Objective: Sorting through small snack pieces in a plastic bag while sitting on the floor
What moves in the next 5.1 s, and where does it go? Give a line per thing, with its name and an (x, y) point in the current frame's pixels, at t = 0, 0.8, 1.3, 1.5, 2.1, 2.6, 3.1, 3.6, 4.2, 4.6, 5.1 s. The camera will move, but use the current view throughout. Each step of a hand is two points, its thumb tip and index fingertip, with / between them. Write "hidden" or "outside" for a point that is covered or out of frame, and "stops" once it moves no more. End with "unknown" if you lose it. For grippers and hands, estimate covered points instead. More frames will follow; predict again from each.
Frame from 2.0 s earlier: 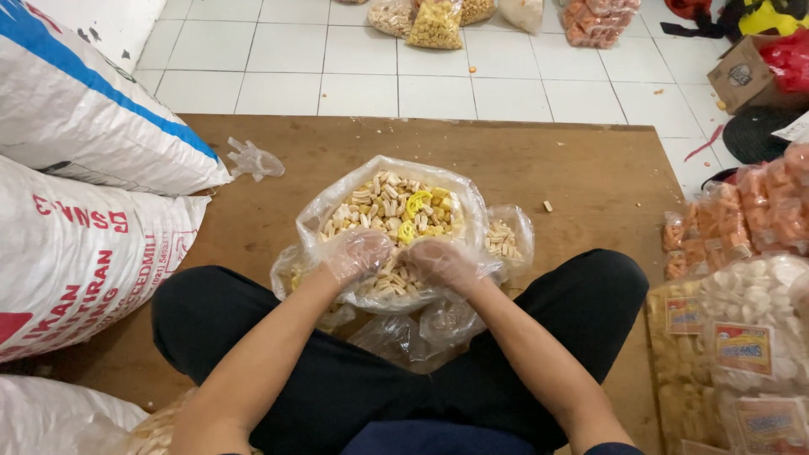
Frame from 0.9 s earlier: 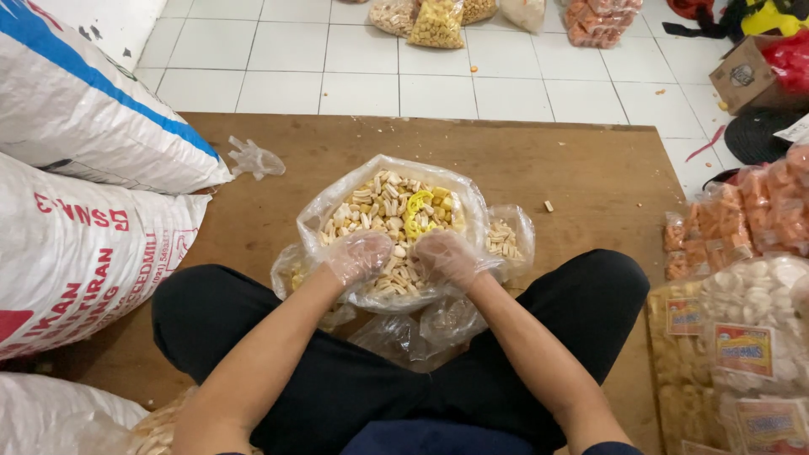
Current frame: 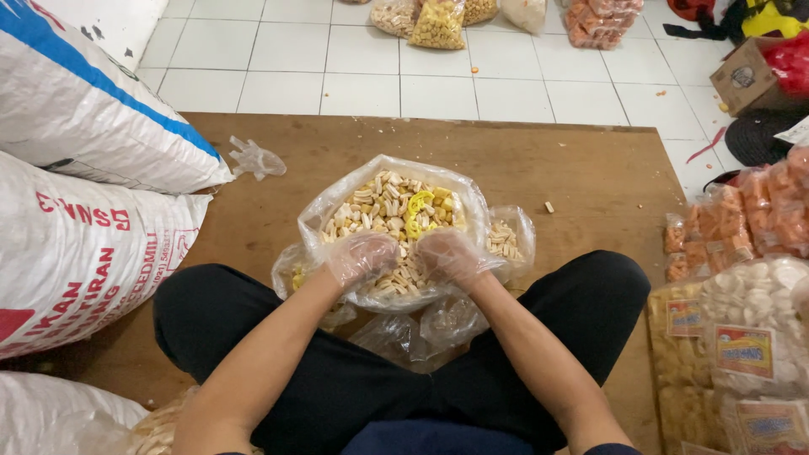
left hand: (391, 268)/(382, 270) (386, 259)/(387, 259) (409, 250)/(402, 254) (406, 244)/(398, 245) (484, 206)/(480, 206) (537, 194)/(537, 195) (545, 193)/(541, 196) (532, 195)/(521, 197) (402, 250)/(399, 237) (397, 266)/(396, 272) (396, 265)/(393, 269)
right hand: (425, 261)/(430, 258) (412, 251)/(415, 251) (424, 243)/(432, 239) (436, 234)/(442, 229) (510, 203)/(510, 192) (569, 195)/(572, 188) (567, 200)/(572, 191) (565, 200)/(572, 188) (418, 233)/(425, 217) (405, 258)/(405, 249) (407, 255)/(407, 248)

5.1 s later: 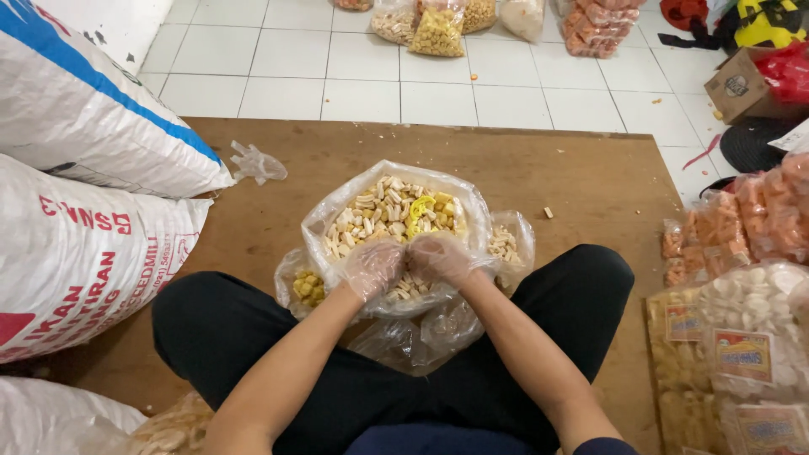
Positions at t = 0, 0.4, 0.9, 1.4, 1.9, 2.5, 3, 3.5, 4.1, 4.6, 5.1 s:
left hand: (399, 269)/(395, 273) (399, 266)/(398, 273) (400, 271)/(394, 270) (403, 245)/(404, 256) (408, 248)/(404, 247) (398, 249)/(398, 256) (416, 234)/(412, 237) (515, 196)/(506, 194) (544, 184)/(536, 187) (431, 219)/(418, 213) (389, 250)/(378, 250)
right hand: (409, 260)/(409, 253) (413, 252)/(417, 249) (408, 258)/(408, 250) (403, 233)/(417, 247) (396, 234)/(395, 223) (414, 223)/(417, 213) (439, 214)/(442, 206) (540, 198)/(549, 197) (576, 201)/(580, 194) (477, 208)/(483, 202) (442, 227)/(435, 232)

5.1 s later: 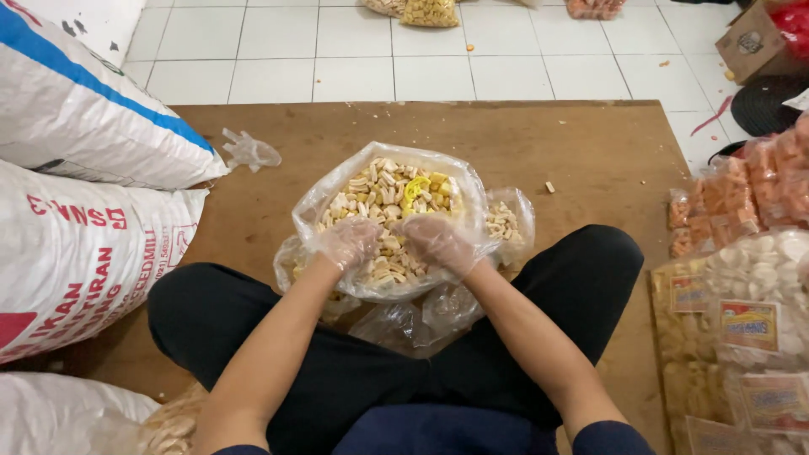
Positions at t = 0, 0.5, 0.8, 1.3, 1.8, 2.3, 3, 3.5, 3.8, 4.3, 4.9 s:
left hand: (384, 237)/(372, 236) (374, 241)/(370, 248) (368, 242)/(368, 253) (359, 253)/(356, 257) (358, 256)/(354, 261) (365, 244)/(363, 248) (377, 203)/(370, 222) (380, 205)/(374, 219) (378, 214)/(368, 226) (376, 215)/(373, 215) (392, 213)/(379, 220)
right hand: (438, 210)/(430, 216) (396, 256)/(396, 248) (403, 250)/(401, 247) (379, 261)/(377, 244) (379, 258)/(390, 252) (386, 259)/(390, 254) (395, 223)/(401, 215) (397, 224)/(405, 211) stops

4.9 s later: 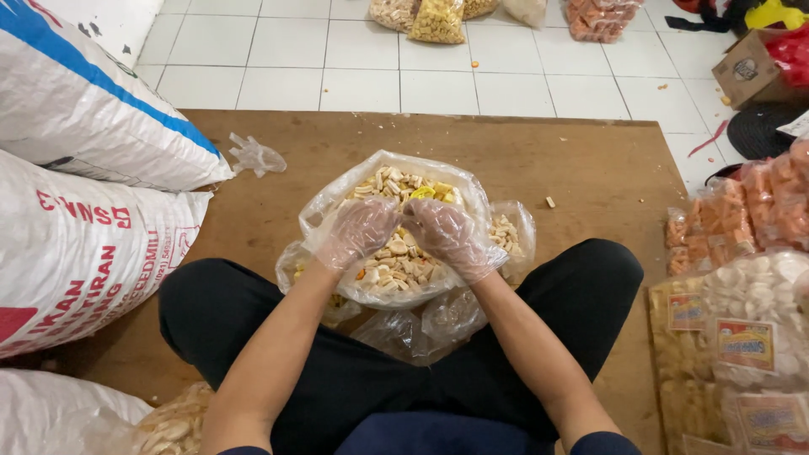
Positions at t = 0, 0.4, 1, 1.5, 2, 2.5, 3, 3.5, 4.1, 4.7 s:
handful of pale snack sticks: hidden hidden (487, 185) (547, 189) hidden hidden hidden hidden hidden hidden
handful of pale snack sticks: hidden hidden (520, 180) (565, 191) hidden hidden hidden hidden hidden hidden
left hand: (398, 220)/(385, 226) (412, 219)/(398, 220) (487, 186)/(492, 182) (547, 187)/(538, 189) (482, 176)/(479, 176) (394, 225)/(391, 230) (405, 245)/(400, 244) (390, 249)/(388, 240) (388, 234)/(390, 239) (375, 234)/(377, 223)
right hand: (403, 225)/(412, 215) (407, 216)/(412, 211) (515, 189)/(523, 185) (559, 192)/(563, 186) (544, 188)/(547, 182) (433, 216)/(431, 208) (427, 226)/(428, 227) (455, 220)/(455, 231) (435, 212)/(434, 213) (407, 213)/(410, 212)

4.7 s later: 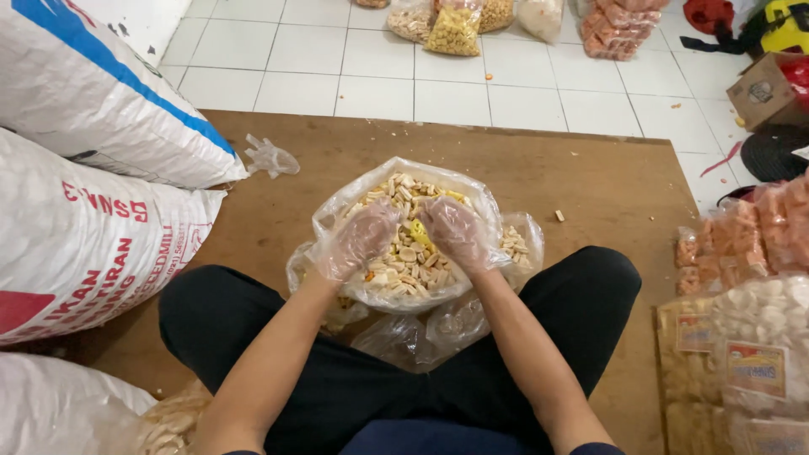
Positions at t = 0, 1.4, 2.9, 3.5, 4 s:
left hand: (389, 235)/(392, 225) (294, 257)/(293, 251) (396, 219)/(406, 224) (415, 224)/(423, 237) (420, 232)/(428, 243)
right hand: (423, 215)/(427, 214) (313, 261)/(314, 246) (413, 234)/(420, 226) (430, 238)/(432, 246) (423, 236)/(425, 241)

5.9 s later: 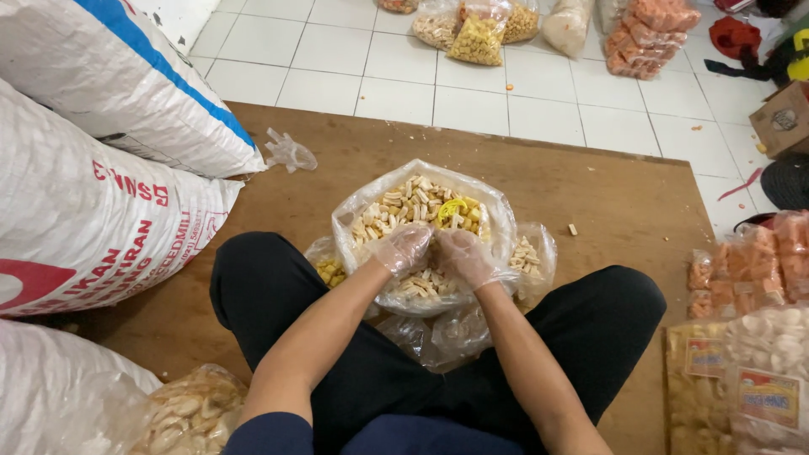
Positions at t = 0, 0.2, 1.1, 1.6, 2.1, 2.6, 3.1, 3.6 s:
small yellow snack pieces: hidden hidden hidden hidden hidden (444, 218) (434, 224) (351, 217)
left hand: (441, 237)/(438, 251) (440, 232)/(437, 242) (425, 236)/(432, 240) (427, 246)/(423, 253) (430, 249)/(423, 254) (442, 231)/(437, 224) (422, 220)/(419, 221) (353, 228)/(344, 225)
right hand: (441, 245)/(445, 252) (452, 246)/(452, 245) (488, 219)/(493, 224) (456, 240)/(454, 248) (440, 248)/(448, 248) (432, 214)/(440, 213) (431, 209)/(433, 210) (383, 240)/(391, 230)

